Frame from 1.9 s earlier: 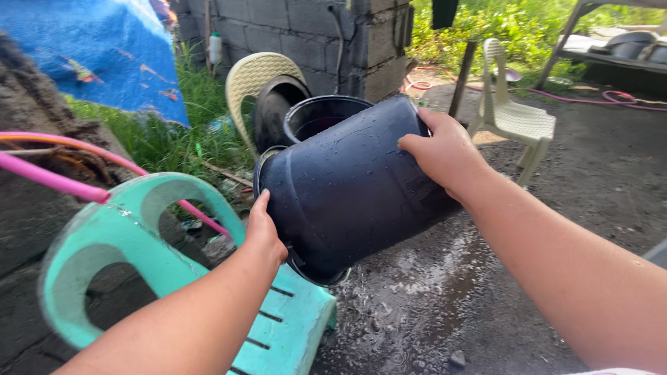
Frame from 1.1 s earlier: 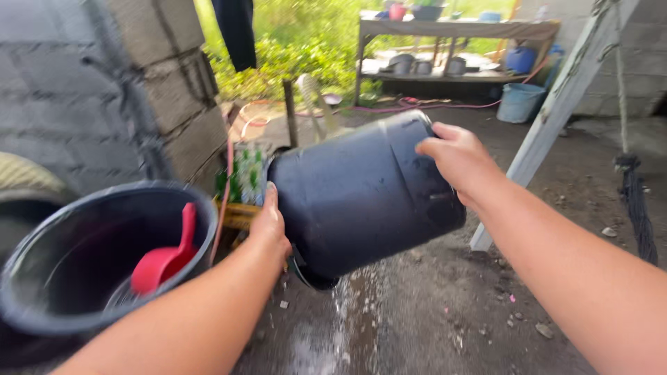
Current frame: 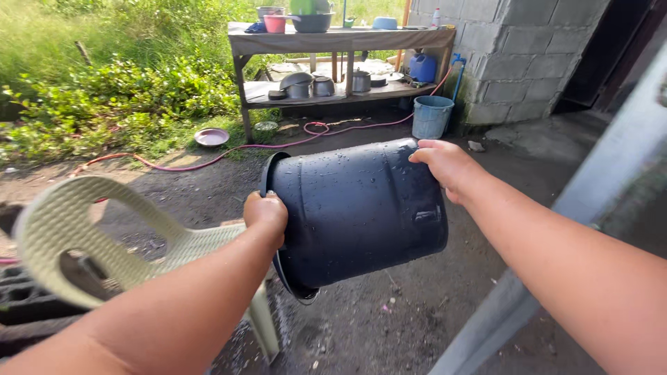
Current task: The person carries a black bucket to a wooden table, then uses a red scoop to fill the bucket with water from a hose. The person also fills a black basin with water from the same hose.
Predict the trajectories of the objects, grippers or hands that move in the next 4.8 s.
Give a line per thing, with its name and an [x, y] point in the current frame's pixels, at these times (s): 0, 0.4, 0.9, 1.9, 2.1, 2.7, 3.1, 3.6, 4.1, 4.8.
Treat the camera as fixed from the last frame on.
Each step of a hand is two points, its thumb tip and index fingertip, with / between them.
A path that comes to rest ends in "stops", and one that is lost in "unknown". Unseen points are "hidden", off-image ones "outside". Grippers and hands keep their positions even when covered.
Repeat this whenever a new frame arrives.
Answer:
black bucket with wire handle: [360, 214] [360, 147] [365, 101] [410, 67] [413, 71] [412, 80] [410, 81] [398, 84] [375, 67] [318, 33]
blue tap handle: [456, 56] [456, 56] [456, 56] [456, 56] [456, 56] [435, 71] [430, 75] [424, 81] [424, 81] hidden
left hand: [271, 190]/[263, 193] [309, 110]/[305, 122] [329, 76]/[327, 86] [393, 47]/[389, 54] [396, 50]/[394, 56] [403, 63]/[400, 69] [400, 66]/[397, 72] [377, 66]/[374, 71] [360, 67]/[359, 75] [324, 59]/[326, 61]
right hand: [413, 158]/[416, 145] [405, 109]/[405, 105] [398, 73]/[397, 73] [437, 55]/[436, 59] [441, 60]/[440, 64] [432, 72]/[435, 68] [419, 73]/[426, 77] [435, 84]/[433, 90] [404, 64]/[396, 72] [336, 70]/[337, 68]

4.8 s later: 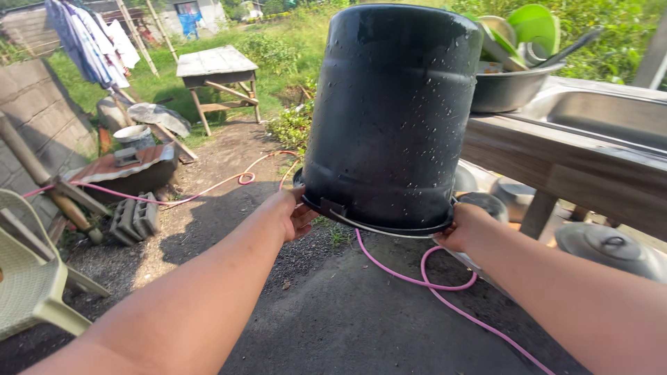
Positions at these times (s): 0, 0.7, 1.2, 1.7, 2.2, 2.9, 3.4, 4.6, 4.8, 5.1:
black bucket with wire handle: [391, 123] [239, 72] [226, 37] [239, 61] [225, 39] [234, 35] [230, 26] [237, 18] stops
left hand: [302, 188]/[311, 194] [206, 136]/[210, 139] [204, 79]/[207, 81] [203, 57]/[209, 68] [205, 42]/[203, 51] [219, 21]/[220, 25] [216, 10]/[217, 17] [226, 10]/[227, 13] stops
right hand: [445, 209]/[441, 208] [305, 110]/[300, 112] [269, 66]/[273, 55] [258, 48]/[256, 44] [246, 42]/[247, 42] [250, 20]/[250, 23] [241, 9]/[244, 13] [248, 9]/[248, 11] stops

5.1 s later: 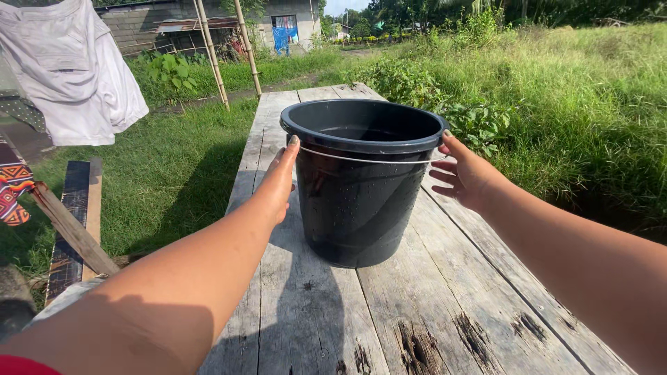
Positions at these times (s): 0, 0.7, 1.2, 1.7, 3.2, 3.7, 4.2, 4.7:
black bucket with wire handle: [362, 183] [328, 172] [328, 172] hidden hidden hidden hidden hidden
left hand: [296, 141]/[287, 146] [304, 163]/[292, 167] outside unknown
right hand: [447, 137]/[438, 151] [465, 156]/[452, 167] unknown

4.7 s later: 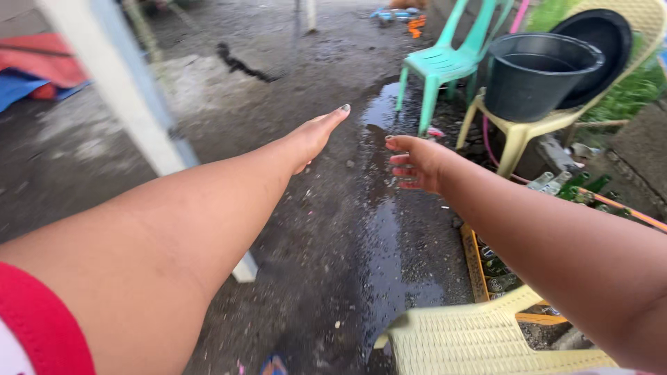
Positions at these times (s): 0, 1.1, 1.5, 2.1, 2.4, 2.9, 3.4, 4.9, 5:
red plastic water scoop: hidden [527, 91] [527, 91] [527, 123] [545, 108] [580, 54] [538, 23] outside hidden
left hand: [346, 109]/[339, 113] [506, 46]/[505, 62] [535, 56]/[536, 73] [563, 88]/[563, 98] [564, 86]/[568, 98] [567, 75]/[562, 95] [549, 48]/[535, 94] outside outside
right hand: [390, 140]/[388, 149] [555, 98]/[547, 108] [560, 99]/[569, 104] [547, 145]/[550, 150] [542, 135]/[547, 137] [541, 89]/[542, 94] [501, 52]/[502, 57] outside outside

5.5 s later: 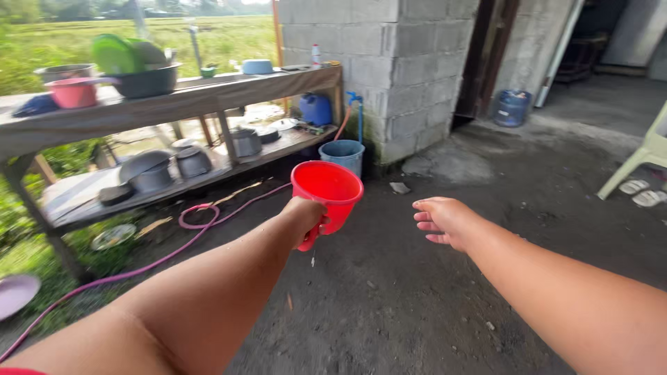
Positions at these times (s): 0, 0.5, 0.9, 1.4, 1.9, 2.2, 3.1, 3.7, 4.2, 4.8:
red plastic water scoop: [326, 196] [334, 119] [329, 89] [325, 84] [316, 91] [315, 95] [313, 98] [311, 98] [304, 90] [287, 102]
blue tap handle: [352, 95] [352, 95] [352, 95] [352, 95] [333, 93] [328, 104] [325, 102] [322, 100] [333, 92] hidden
left hand: [325, 211]/[325, 214] [331, 131]/[332, 132] [328, 99]/[327, 101] [325, 92]/[325, 93] [317, 99]/[317, 101] [316, 101]/[315, 104] [313, 104]/[312, 107] [311, 104]/[311, 107] [306, 96]/[306, 99] [293, 113]/[292, 121]
right hand: [417, 206]/[415, 210] [379, 119]/[378, 123] [365, 87]/[364, 91] [353, 79]/[351, 82] [335, 91]/[332, 86] [328, 101]/[327, 99] [322, 100]/[324, 104] [320, 101]/[322, 104] [311, 92]/[313, 91] [277, 123]/[279, 127]

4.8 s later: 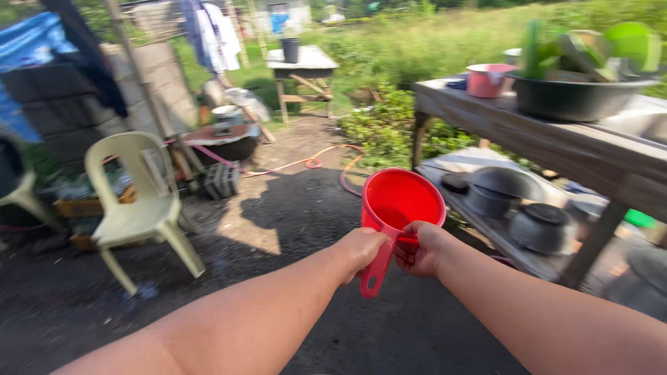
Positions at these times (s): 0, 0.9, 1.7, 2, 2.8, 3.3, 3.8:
red plastic water scoop: [401, 210] [79, 184] outside outside outside outside outside
left hand: [388, 236]/[390, 246] [33, 193]/[41, 206] outside outside outside outside outside
right hand: [404, 229]/[396, 234] [103, 193]/[104, 200] outside outside outside outside outside

